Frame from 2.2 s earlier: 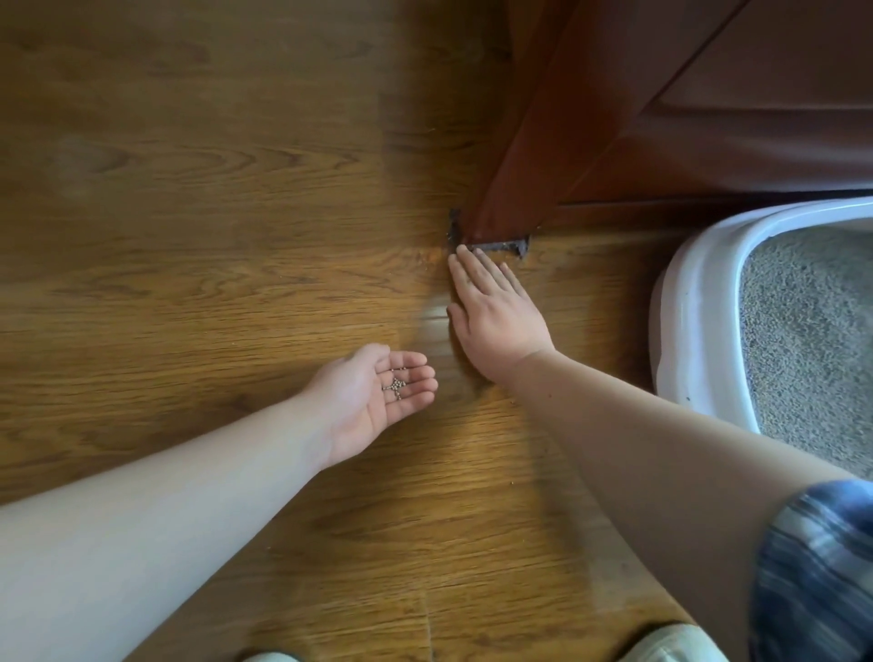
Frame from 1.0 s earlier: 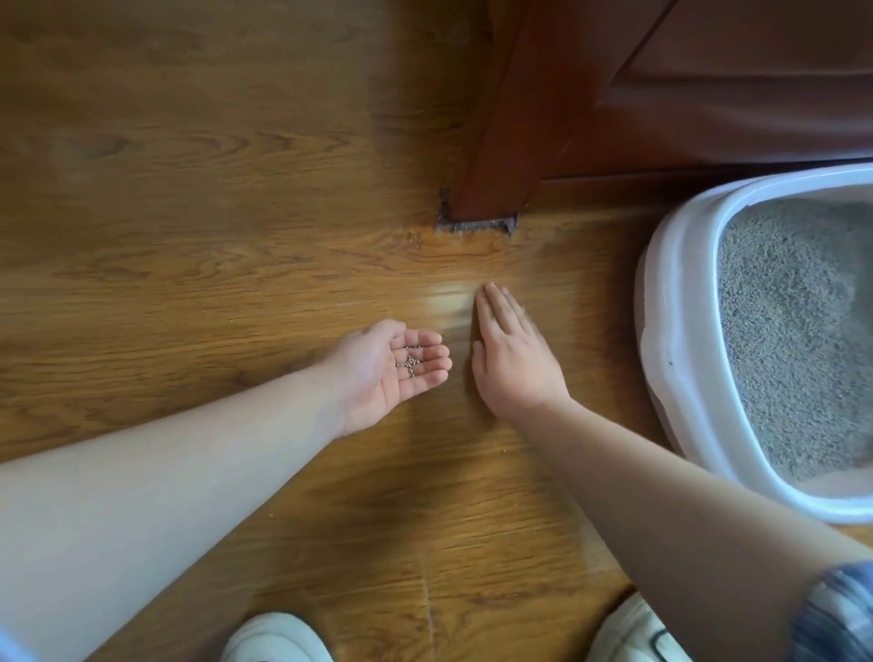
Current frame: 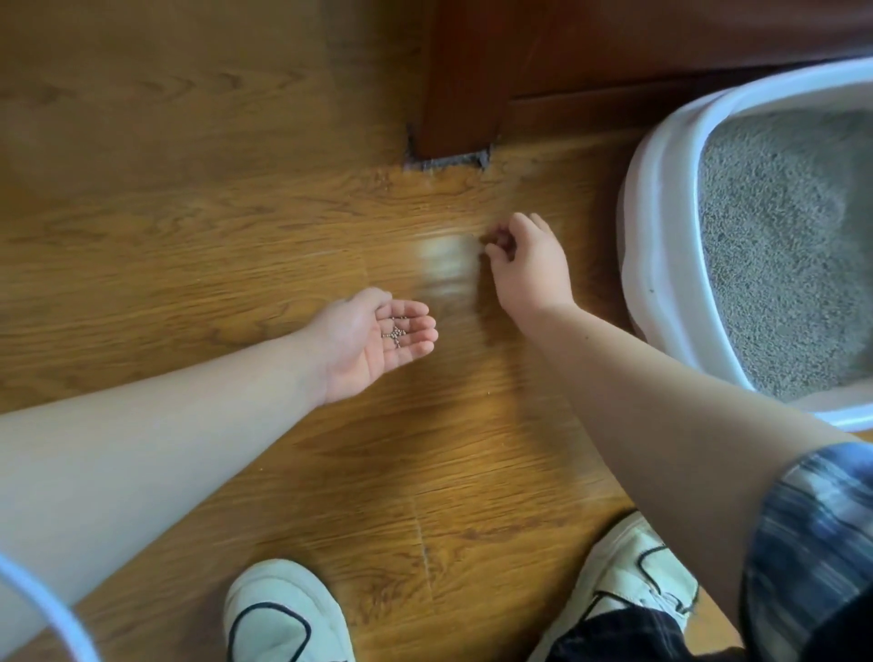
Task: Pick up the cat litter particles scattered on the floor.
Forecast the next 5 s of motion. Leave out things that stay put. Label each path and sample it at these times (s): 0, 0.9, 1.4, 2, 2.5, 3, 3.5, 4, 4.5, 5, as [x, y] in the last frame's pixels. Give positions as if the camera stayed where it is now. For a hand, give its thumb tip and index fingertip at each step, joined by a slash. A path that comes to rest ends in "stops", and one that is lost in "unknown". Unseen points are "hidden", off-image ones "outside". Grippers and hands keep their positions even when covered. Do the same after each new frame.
small bunch of gray cat litter particles: [397, 333] [387, 320] [386, 316] [420, 342] [386, 333] [390, 340] [419, 389] [421, 386] [426, 370] [430, 421]
left hand: [390, 301]/[427, 316] [377, 290]/[414, 301] [376, 287]/[414, 296] [416, 310]/[448, 327] [380, 300]/[416, 312] [383, 310]/[419, 324] [426, 359]/[444, 375] [426, 359]/[454, 379] [428, 345]/[457, 359] [441, 387]/[460, 410]
right hand: [496, 247]/[490, 240] [462, 200]/[461, 205] [452, 197]/[456, 203] [471, 298]/[463, 298] [490, 202]/[484, 201] [492, 205]/[491, 209] [444, 386]/[442, 382] [518, 298]/[516, 297] [518, 293]/[514, 299] [457, 418]/[453, 414]

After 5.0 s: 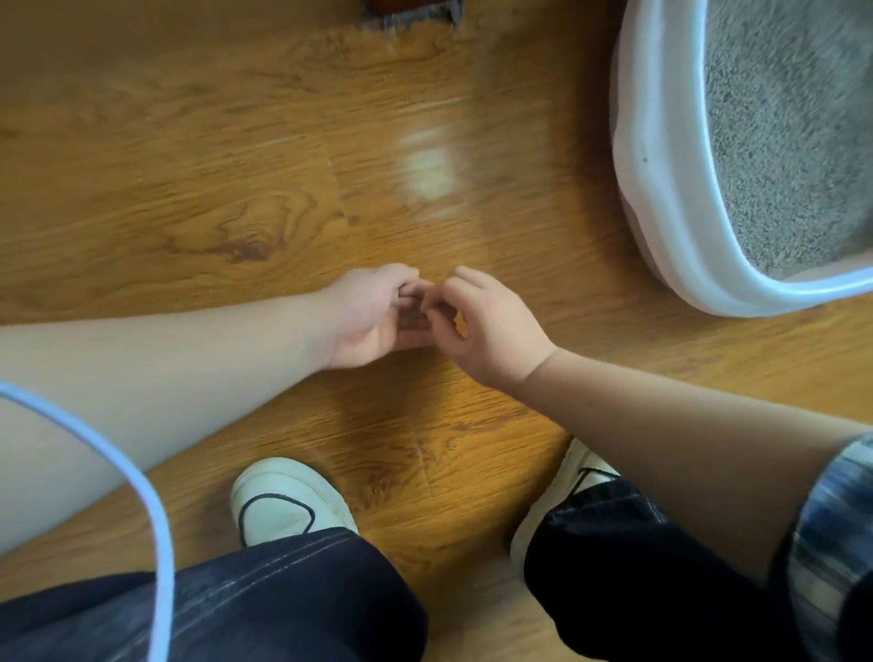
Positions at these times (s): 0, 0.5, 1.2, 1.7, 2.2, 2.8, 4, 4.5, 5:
small bunch of gray cat litter particles: [411, 317] [397, 340] [383, 338] [386, 317] [411, 298] [396, 269] [437, 304] [480, 310] [427, 183]
left hand: [420, 283]/[440, 302] [401, 306]/[427, 331] [398, 300]/[413, 325] [389, 285]/[419, 306] [406, 261]/[436, 281] [392, 234]/[428, 254] [446, 270]/[478, 296] [488, 276]/[513, 305] [429, 137]/[472, 166]
right hand: [438, 311]/[434, 308] [473, 298]/[473, 295] [404, 330]/[401, 324] [508, 249]/[508, 247] [446, 262]/[444, 261] [492, 179]/[496, 176] [458, 296]/[451, 287] [543, 324]/[540, 326] [518, 320]/[517, 322]

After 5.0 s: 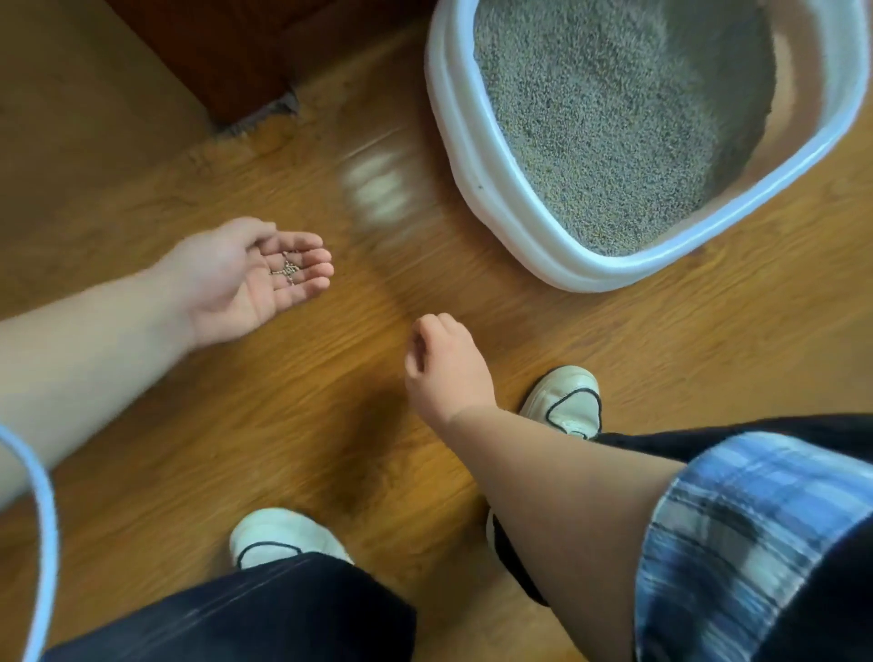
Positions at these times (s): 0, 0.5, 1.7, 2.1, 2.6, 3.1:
right hand: [414, 349]/[414, 351] [391, 595]/[366, 405] unknown

